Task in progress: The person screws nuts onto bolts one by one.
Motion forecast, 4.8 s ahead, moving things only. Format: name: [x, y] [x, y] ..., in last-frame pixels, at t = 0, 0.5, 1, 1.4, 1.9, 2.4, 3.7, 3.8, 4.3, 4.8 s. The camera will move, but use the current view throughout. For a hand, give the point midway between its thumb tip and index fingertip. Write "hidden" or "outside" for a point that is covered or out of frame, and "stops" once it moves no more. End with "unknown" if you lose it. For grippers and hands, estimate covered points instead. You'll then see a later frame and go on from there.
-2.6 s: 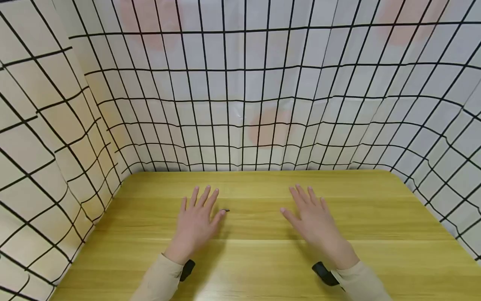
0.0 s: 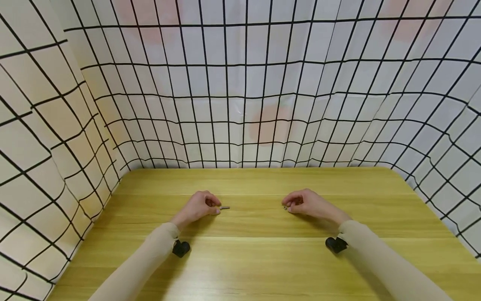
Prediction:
small metal bolt: [225, 207] [225, 208] [225, 208] [226, 207] [225, 207] [225, 204] [231, 201] [231, 201] [234, 191] [239, 192]
small metal nut: [286, 207] [285, 207] [285, 208] [286, 208] [285, 208] [284, 203] [279, 198] [278, 198] [273, 193] [270, 190]
left hand: [231, 207] [231, 207] [231, 207] [231, 207] [230, 206] [231, 203] [236, 200] [236, 200] [239, 191] [244, 193]
right hand: [293, 205] [293, 206] [292, 207] [292, 207] [292, 207] [292, 202] [286, 196] [286, 196] [281, 193] [279, 190]

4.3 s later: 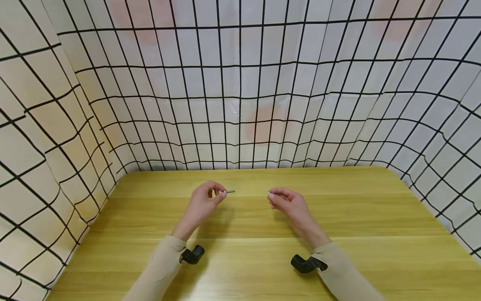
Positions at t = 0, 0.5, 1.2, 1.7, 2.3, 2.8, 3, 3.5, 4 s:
small metal bolt: [230, 191] [235, 193] [239, 191] [242, 193] [243, 193] [244, 193] [244, 194] [245, 196] [247, 196]
small metal nut: [269, 193] [266, 190] [257, 191] [252, 191] [249, 193] [250, 193] [250, 194] [251, 195] [253, 197]
left hand: [236, 192] [240, 193] [244, 191] [247, 193] [248, 193] [249, 193] [249, 194] [249, 196] [252, 198]
right hand: [278, 193] [275, 190] [266, 191] [261, 191] [258, 194] [259, 194] [259, 195] [260, 197] [261, 198]

